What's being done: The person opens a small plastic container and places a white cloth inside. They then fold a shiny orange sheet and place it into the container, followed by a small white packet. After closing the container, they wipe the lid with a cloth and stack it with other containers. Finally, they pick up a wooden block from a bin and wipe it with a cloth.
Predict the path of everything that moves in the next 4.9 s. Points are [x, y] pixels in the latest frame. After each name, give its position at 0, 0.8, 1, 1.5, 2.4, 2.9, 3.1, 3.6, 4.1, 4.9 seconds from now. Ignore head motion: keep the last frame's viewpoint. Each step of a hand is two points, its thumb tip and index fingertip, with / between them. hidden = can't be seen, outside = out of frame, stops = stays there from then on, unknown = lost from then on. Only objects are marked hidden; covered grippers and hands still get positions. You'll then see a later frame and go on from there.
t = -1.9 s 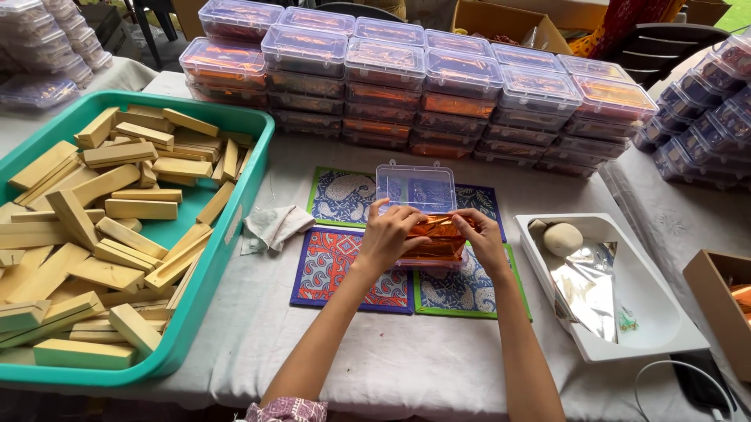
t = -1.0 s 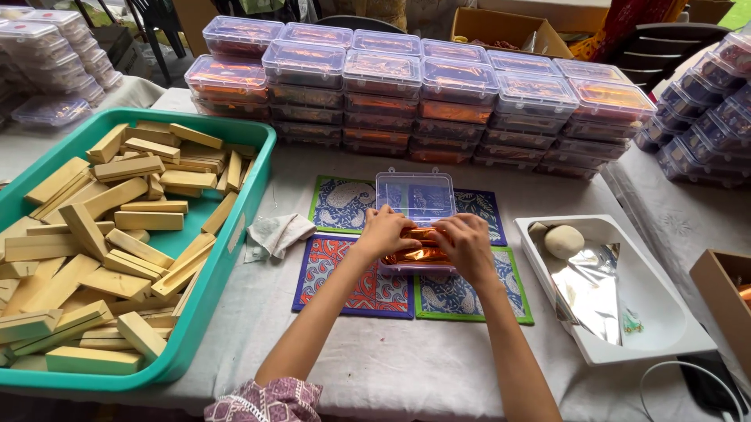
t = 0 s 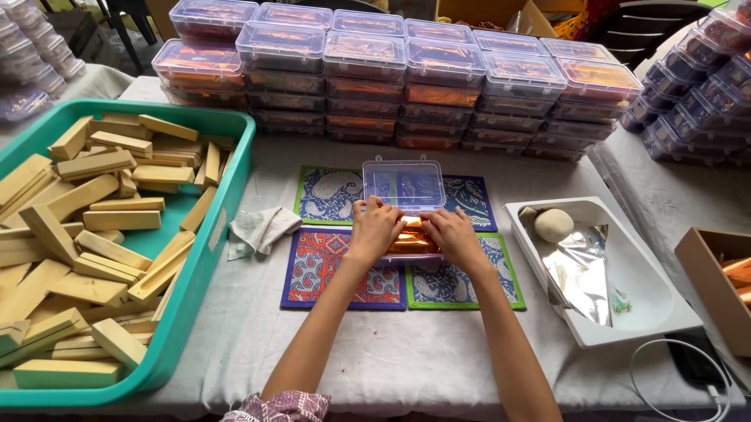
clear plastic container with hinged lid: [405, 213] [405, 213] [405, 213] [405, 213] [406, 215] [408, 213] [410, 218] [407, 231] [409, 232] [399, 227]
left hand: [405, 223]/[400, 216] [403, 222]/[397, 215] [404, 222]/[399, 215] [387, 212]/[380, 214] [365, 208]/[352, 190] [360, 193]/[361, 185] [350, 187]/[360, 188] [387, 218]/[376, 192] [394, 224]/[396, 207] [398, 266]/[396, 207]
right hand: [422, 227]/[423, 216] [448, 219]/[444, 200] [437, 218]/[434, 207] [433, 226]/[429, 219] [442, 212]/[444, 199] [469, 199]/[463, 193] [473, 197]/[457, 194] [442, 220]/[447, 202] [439, 220]/[429, 209] [429, 265]/[423, 212]

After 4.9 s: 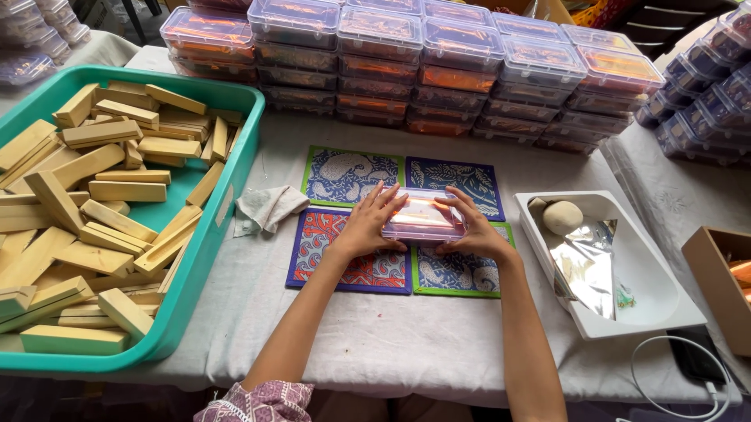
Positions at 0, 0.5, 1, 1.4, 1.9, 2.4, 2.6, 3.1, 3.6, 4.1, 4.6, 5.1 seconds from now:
clear plastic container with hinged lid: [421, 216] [421, 218] [429, 229] [429, 229] [429, 229] [429, 229] [429, 229] [429, 229] [429, 229] [429, 229] [429, 229] [428, 222]
white wiping cloth: [270, 209] [270, 209] [280, 202] [410, 218] [429, 216] [415, 216] [441, 215] [420, 215] [425, 220] [425, 207] [423, 214] [421, 216]
left hand: [405, 255]/[407, 195] [354, 205]/[338, 168] [315, 164]/[314, 161] [387, 183]/[400, 178] [413, 206]/[412, 193] [391, 191]/[398, 182] [405, 206]/[391, 174] [390, 195]/[388, 180] [393, 203]/[398, 193] [395, 194]/[397, 191] [407, 216]/[397, 204] [405, 243]/[388, 182]
right hand: [438, 256]/[434, 202] [439, 256]/[434, 200] [446, 209]/[442, 186] [429, 210]/[421, 178] [439, 194]/[433, 183] [437, 201]/[432, 197] [471, 181]/[463, 183] [456, 197]/[454, 184] [463, 199]/[457, 193] [478, 190]/[467, 183] [448, 197]/[451, 180] [423, 224]/[437, 213]

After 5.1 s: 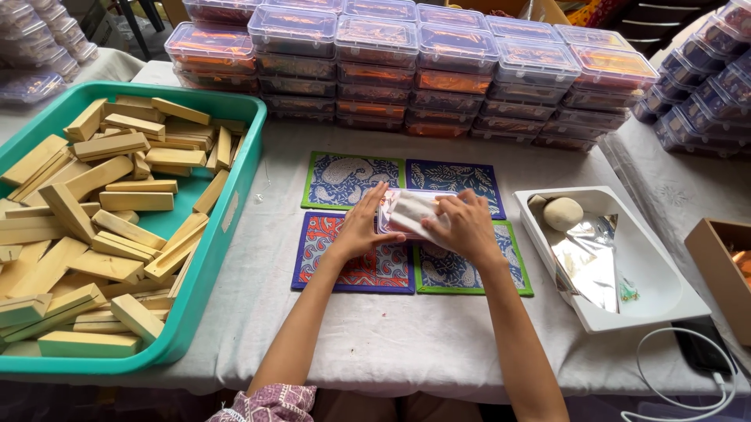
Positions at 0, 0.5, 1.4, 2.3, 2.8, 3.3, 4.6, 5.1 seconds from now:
clear plastic container with hinged lid: [420, 217] [406, 211] [392, 199] [414, 210] [392, 207] [418, 209] [423, 200] [405, 180]
white wiping cloth: [420, 215] [399, 201] [410, 187] [378, 192] [441, 198] [384, 193] [482, 186] [462, 205]
left hand: [405, 242]/[387, 183] [410, 246]/[382, 180] [410, 247]/[375, 183] [403, 240]/[387, 183] [411, 250]/[381, 178] [402, 234]/[367, 177] [416, 217]/[389, 187] [392, 193]/[376, 184]
right hand: [423, 223]/[436, 212] [401, 210]/[400, 184] [413, 196]/[423, 170] [379, 208]/[384, 181] [441, 206]/[455, 182] [383, 214]/[387, 186] [492, 183]/[471, 191] [467, 187]/[444, 195]

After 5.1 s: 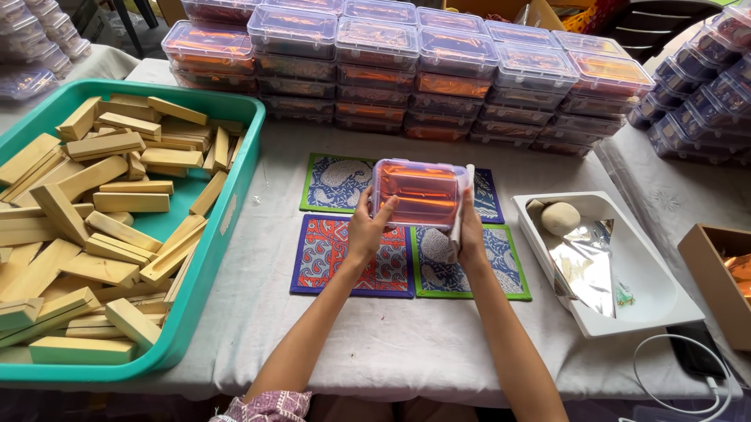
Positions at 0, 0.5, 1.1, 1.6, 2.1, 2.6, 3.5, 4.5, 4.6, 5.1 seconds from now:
clear plastic container with hinged lid: [420, 193] [439, 209] [428, 193] [421, 181] [410, 204] [278, 56] [200, 15] stops
white wiping cloth: [464, 211] [486, 192] [465, 198] [462, 192] [453, 197] [442, 196] [436, 194] [431, 189] stops
left hand: [395, 198]/[378, 188] [393, 201]/[414, 217] [396, 203]/[394, 187] [406, 208]/[387, 187] [388, 204]/[355, 179] [253, 67]/[211, 70] [204, 28]/[145, 32] [235, 65]/[197, 40] [241, 72]/[210, 46] [314, 62]/[287, 41]
right hand: [469, 193]/[445, 200] [491, 185]/[471, 192] [464, 197]/[444, 190] [456, 195]/[443, 198] [455, 197]/[441, 199] [449, 201]/[437, 202] [440, 204]/[430, 209] [432, 204]/[426, 205] stops

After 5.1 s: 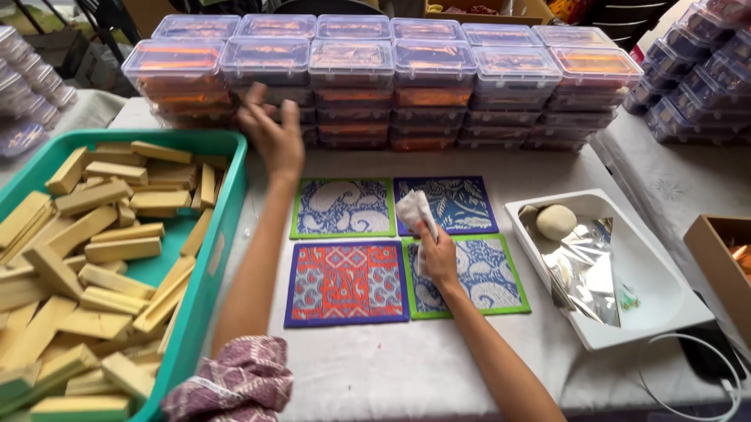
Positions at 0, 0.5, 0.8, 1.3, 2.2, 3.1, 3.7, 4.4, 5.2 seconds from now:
white wiping cloth: [415, 218] [419, 230] [415, 238] [406, 256] [273, 236] [253, 241] stops
left hand: [289, 102]/[259, 84] [406, 239]/[402, 231] [403, 246]/[380, 222] [414, 268]/[401, 227] [298, 239]/[314, 222] [337, 224]/[325, 202] [219, 170]/[193, 146] [91, 250]/[53, 243] [181, 250]/[177, 223]
right hand: [421, 224]/[415, 226] [436, 215]/[411, 216] [416, 232]/[416, 219] [412, 242]/[415, 206] [433, 222]/[430, 212] [382, 270]/[390, 233] stops

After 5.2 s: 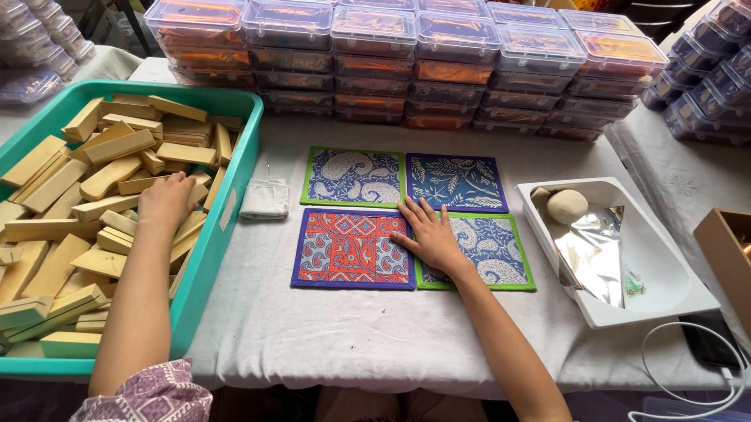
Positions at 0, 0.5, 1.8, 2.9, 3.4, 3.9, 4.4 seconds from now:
white wiping cloth: [265, 199] [265, 199] [265, 199] [411, 200] [417, 196] [408, 218] [393, 222]
small stack of wooden blocks: [141, 185] [152, 180] [431, 211] [431, 218] [431, 218] [426, 216] [422, 213]
left hand: [195, 205]/[193, 178] [197, 207]/[160, 191] [425, 230]/[416, 198] [394, 195]/[390, 168] [388, 186]/[390, 164] [379, 188]/[375, 172] [381, 188]/[382, 175]
right hand: [391, 237]/[401, 203] [390, 237]/[400, 203] [470, 185]/[459, 182] [441, 193]/[442, 178] [450, 191]/[446, 171] [420, 213]/[426, 194] [397, 235]/[403, 211]

